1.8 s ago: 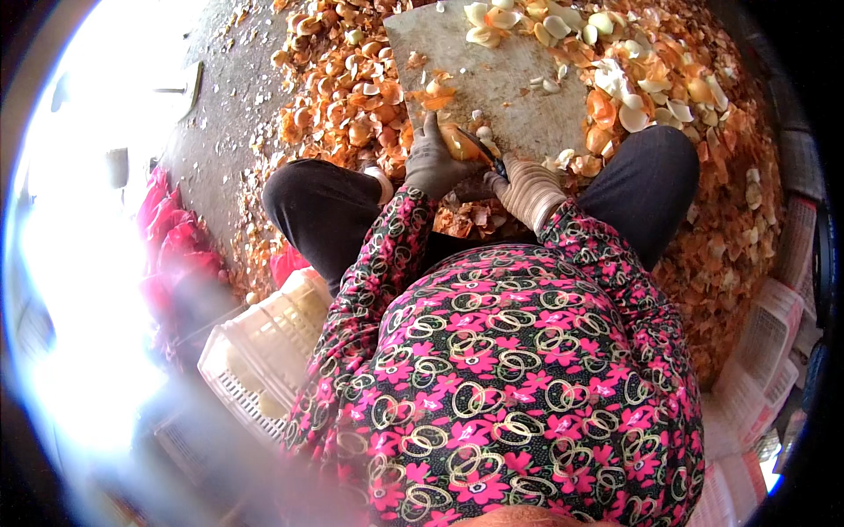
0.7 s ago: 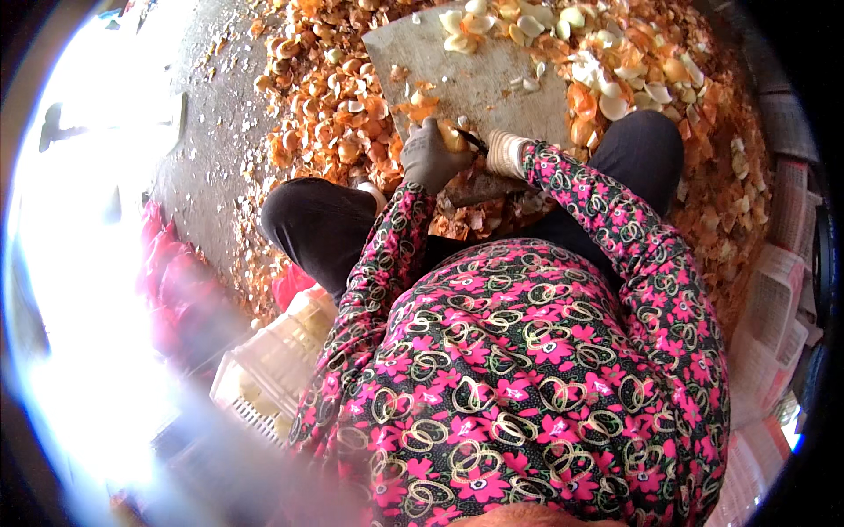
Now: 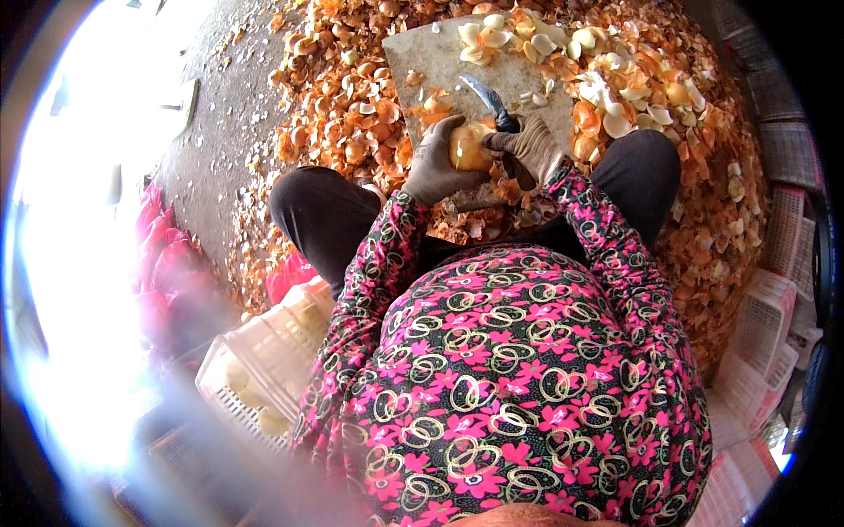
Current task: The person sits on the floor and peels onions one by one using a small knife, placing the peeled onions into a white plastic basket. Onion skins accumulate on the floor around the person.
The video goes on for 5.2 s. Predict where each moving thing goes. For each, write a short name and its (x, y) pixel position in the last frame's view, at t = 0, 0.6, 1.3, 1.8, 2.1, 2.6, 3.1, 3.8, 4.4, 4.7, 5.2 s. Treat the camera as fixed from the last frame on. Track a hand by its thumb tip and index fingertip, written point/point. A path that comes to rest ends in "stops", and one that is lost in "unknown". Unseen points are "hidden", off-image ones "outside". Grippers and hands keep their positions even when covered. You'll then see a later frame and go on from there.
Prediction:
small curved knife: (493, 104) (569, 89) (509, 101) (469, 107) (488, 111) (496, 154) (487, 156) (509, 124) (550, 83) (528, 88) (505, 111)
onion: (470, 146) (466, 130) (475, 131) (461, 129) (461, 136) (470, 142) (466, 145) (474, 144) (458, 107) (455, 108) (461, 105)
left hand: (485, 174)/(461, 118) (452, 136)/(465, 106) (485, 152)/(465, 98) (484, 161)/(440, 110) (480, 154)/(444, 120) (482, 162)/(451, 122) (485, 168)/(450, 123) (472, 134)/(466, 116) (435, 106)/(459, 91) (435, 110)/(457, 88) (446, 102)/(468, 86)
right hand: (486, 139)/(493, 139) (560, 118)/(546, 112) (515, 121)/(499, 132) (462, 134)/(477, 119) (480, 134)/(494, 132) (495, 176)/(514, 168) (505, 177)/(504, 159) (521, 157)/(525, 149) (534, 119)/(551, 118) (518, 124)/(529, 125) (502, 153)/(518, 141)

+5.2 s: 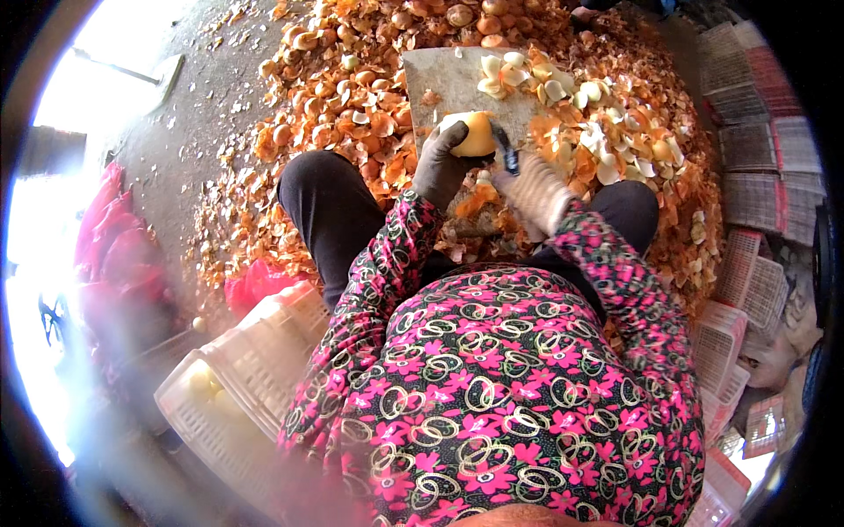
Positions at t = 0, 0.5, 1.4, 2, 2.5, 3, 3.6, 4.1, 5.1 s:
small curved knife: (505, 148) (486, 134) (496, 148) (484, 158) (535, 143) (510, 119) (528, 140) (510, 158) (539, 110)
onion: (470, 134) (461, 121) (448, 127) (443, 133) (453, 130) (467, 135) stops
left hand: (460, 128)/(476, 117) (446, 115)/(461, 104) (441, 121)/(446, 108) (457, 130)/(438, 124) (434, 124)/(453, 113) (443, 118)/(473, 115) (442, 113)/(475, 113) (449, 118)/(467, 114) (449, 112)/(476, 110)
right hand: (496, 186)/(511, 177) (472, 164)/(482, 159) (487, 181)/(505, 173) (478, 182)/(498, 177) (515, 168)/(522, 165) (499, 158)/(510, 160) (528, 173)/(541, 157) (500, 188)/(521, 188) (520, 139)/(527, 134)

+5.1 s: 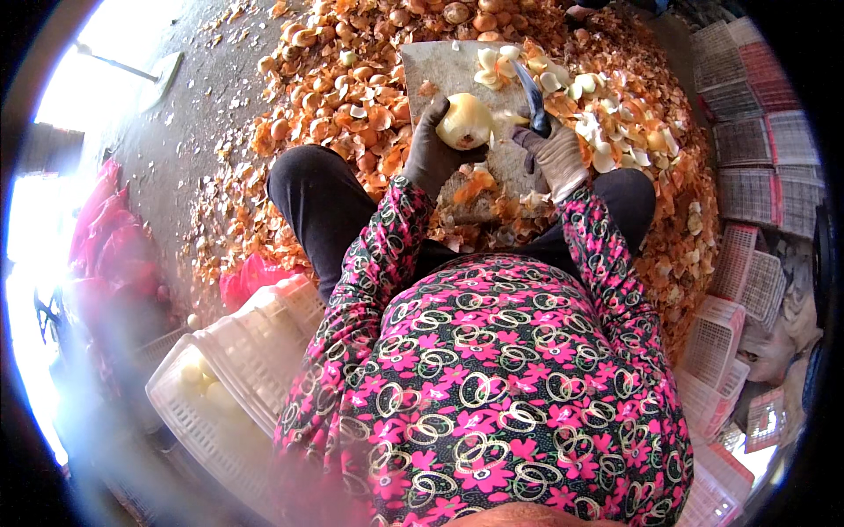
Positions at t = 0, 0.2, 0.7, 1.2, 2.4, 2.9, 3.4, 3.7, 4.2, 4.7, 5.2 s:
small curved knife: (533, 99) (514, 96) (570, 107) (525, 96) (578, 104) (531, 121) (488, 139) (481, 138) (481, 133) stops
onion: (464, 121) (471, 124) (461, 115) (478, 123) (489, 129) (491, 157) (455, 150) stops
left hand: (442, 100)/(470, 100) (446, 103)/(481, 105) (431, 95)/(468, 93) (447, 103)/(484, 106) (465, 103)/(497, 113) (492, 130)/(481, 131) (466, 157)/(447, 142) (461, 144)/(443, 145) stops
right hand: (513, 128)/(520, 123) (497, 131)/(509, 123) (550, 133)/(560, 139) (510, 131)/(519, 135) (565, 133)/(567, 131) (510, 145)/(511, 144) (473, 152)/(472, 160) (466, 151)/(476, 157) (464, 144)/(474, 152) (466, 145)/(471, 148) (465, 144)/(479, 146)

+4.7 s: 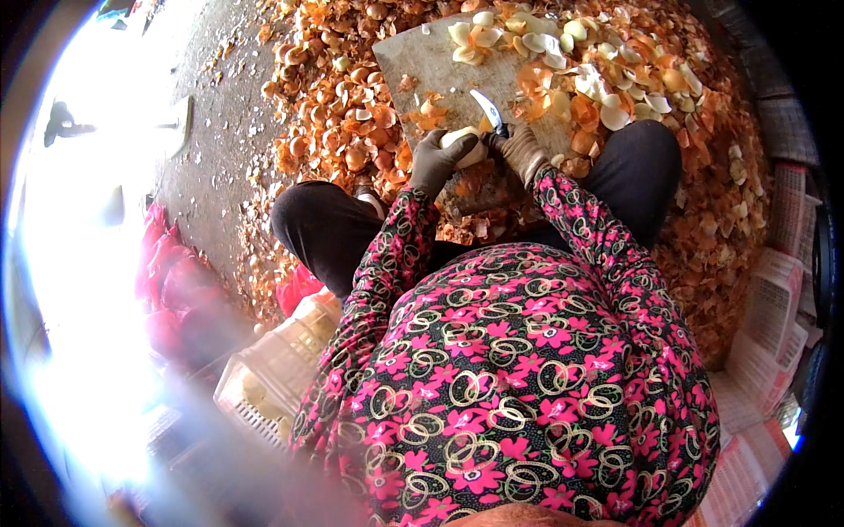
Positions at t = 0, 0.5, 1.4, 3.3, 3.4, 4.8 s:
small curved knife: (492, 115) (494, 114) (491, 81) (532, 107) (527, 113) (520, 77)
onion: (464, 146) (462, 145) (459, 118) (467, 115) (467, 115) (485, 132)
left hand: (469, 138)/(460, 136) (468, 137)/(457, 135) (434, 121)/(464, 98) (439, 116)/(466, 99) (439, 115)/(466, 99) (468, 135)/(478, 105)
right hand: (481, 135)/(490, 135) (482, 133)/(499, 131) (478, 118)/(495, 117) (525, 130)/(536, 125) (524, 137)/(536, 128) (513, 108)/(517, 115)

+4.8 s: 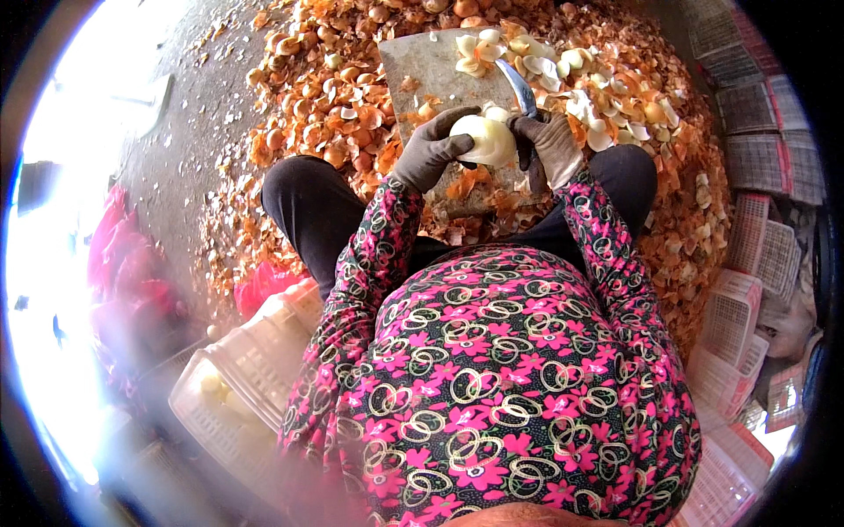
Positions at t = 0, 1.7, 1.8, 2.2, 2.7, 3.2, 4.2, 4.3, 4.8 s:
small curved knife: (522, 92) (519, 115) (527, 99) (617, 75) (498, 118) (606, 84) (479, 182) (473, 194) (485, 115)
onion: (483, 140) (453, 157) (459, 155) (457, 133) (471, 152) (440, 131) (195, 276) (171, 379) hidden
left hand: (470, 140)/(477, 113) (463, 149)/(450, 140) (458, 144)/(458, 142) (434, 122)/(456, 118) (454, 126)/(476, 132) (412, 120)/(452, 111) (170, 305)/(175, 282) (154, 388)/(157, 379) (303, 152)/(295, 160)
right hand: (512, 120)/(512, 127) (500, 138)/(507, 136) (507, 132)/(517, 130) (589, 87)/(597, 92) (495, 146)/(500, 132) (584, 104)/(587, 107) (487, 210)/(486, 214) (486, 221)/(482, 222) (486, 142)/(489, 150)

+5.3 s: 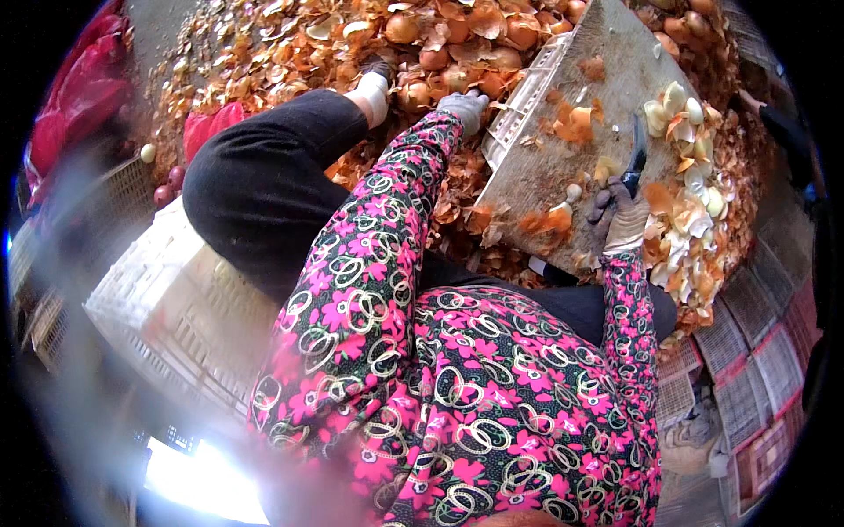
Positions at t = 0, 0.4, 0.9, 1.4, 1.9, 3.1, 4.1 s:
small curved knife: (637, 155) (632, 164) (627, 140) (645, 170) (586, 153) (533, 140) (578, 173)
onion: hidden hidden (514, 86) (609, 176) (533, 137) (543, 145) (543, 151)
left hand: (474, 119)/(484, 101) (444, 160)/(439, 148) (537, 66)/(516, 67) (540, 143)/(543, 87) (534, 166)/(530, 114) (552, 170)/(544, 132) (543, 176)/(540, 121)
right hand: (615, 179)/(611, 183) (608, 186)/(604, 190) (606, 153)/(597, 141) (643, 194)/(622, 162) (563, 166)/(568, 165) (543, 182)/(551, 168) (567, 184)/(575, 181)

